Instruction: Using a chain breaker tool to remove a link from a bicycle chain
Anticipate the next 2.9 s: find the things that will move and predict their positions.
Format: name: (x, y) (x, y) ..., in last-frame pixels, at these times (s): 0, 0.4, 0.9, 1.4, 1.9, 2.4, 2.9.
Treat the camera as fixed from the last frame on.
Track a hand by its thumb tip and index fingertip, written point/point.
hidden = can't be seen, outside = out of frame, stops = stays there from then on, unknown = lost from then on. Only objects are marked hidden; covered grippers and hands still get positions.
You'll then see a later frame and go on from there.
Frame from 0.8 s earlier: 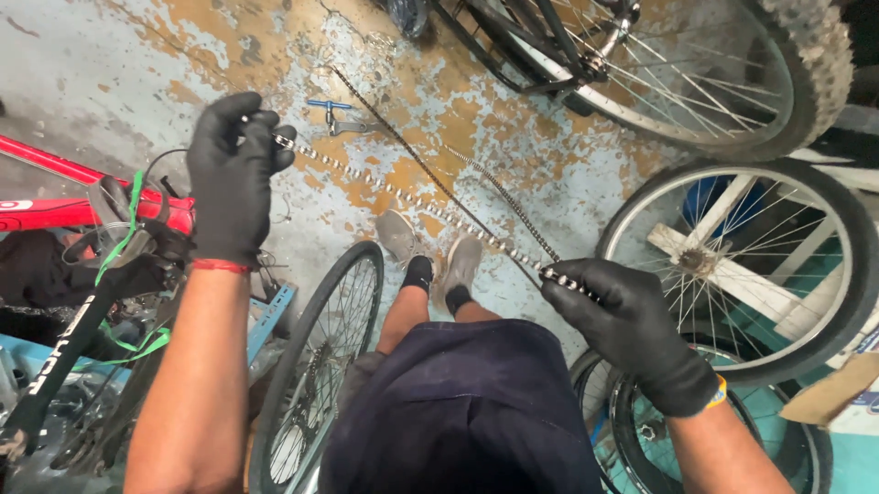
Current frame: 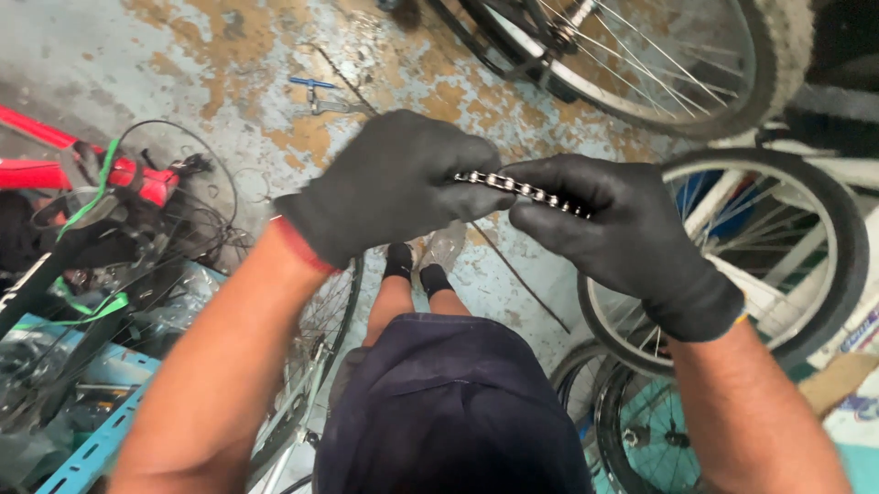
silver bicycle chain: (519, 188) (506, 208) (464, 105) (481, 132) (504, 53) (445, 3) outside
left hand: (499, 200)/(482, 196) (529, 232)/(509, 224) (287, 9)/(254, 0) (395, 73)/(376, 58) outside outside outside
right hand: (515, 217)/(507, 173) (582, 221)/(587, 207) (641, 231)/(637, 213) (600, 235)/(594, 217) (576, 198)/(580, 178) (589, 149)/(590, 139) (599, 122)/(608, 98)

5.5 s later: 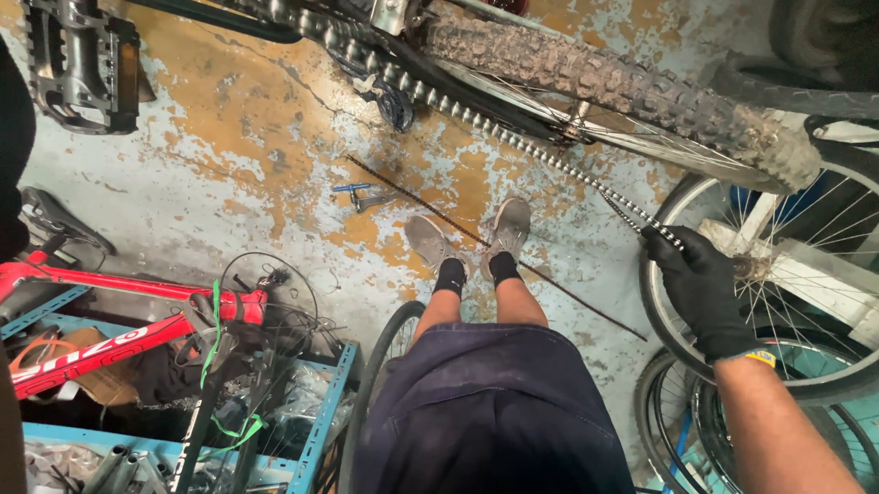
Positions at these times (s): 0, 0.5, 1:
silver bicycle chain: (460, 113) (417, 148) (458, 189)
right hand: (652, 240)/(652, 236) (660, 255)/(658, 249) (640, 259)/(644, 251)

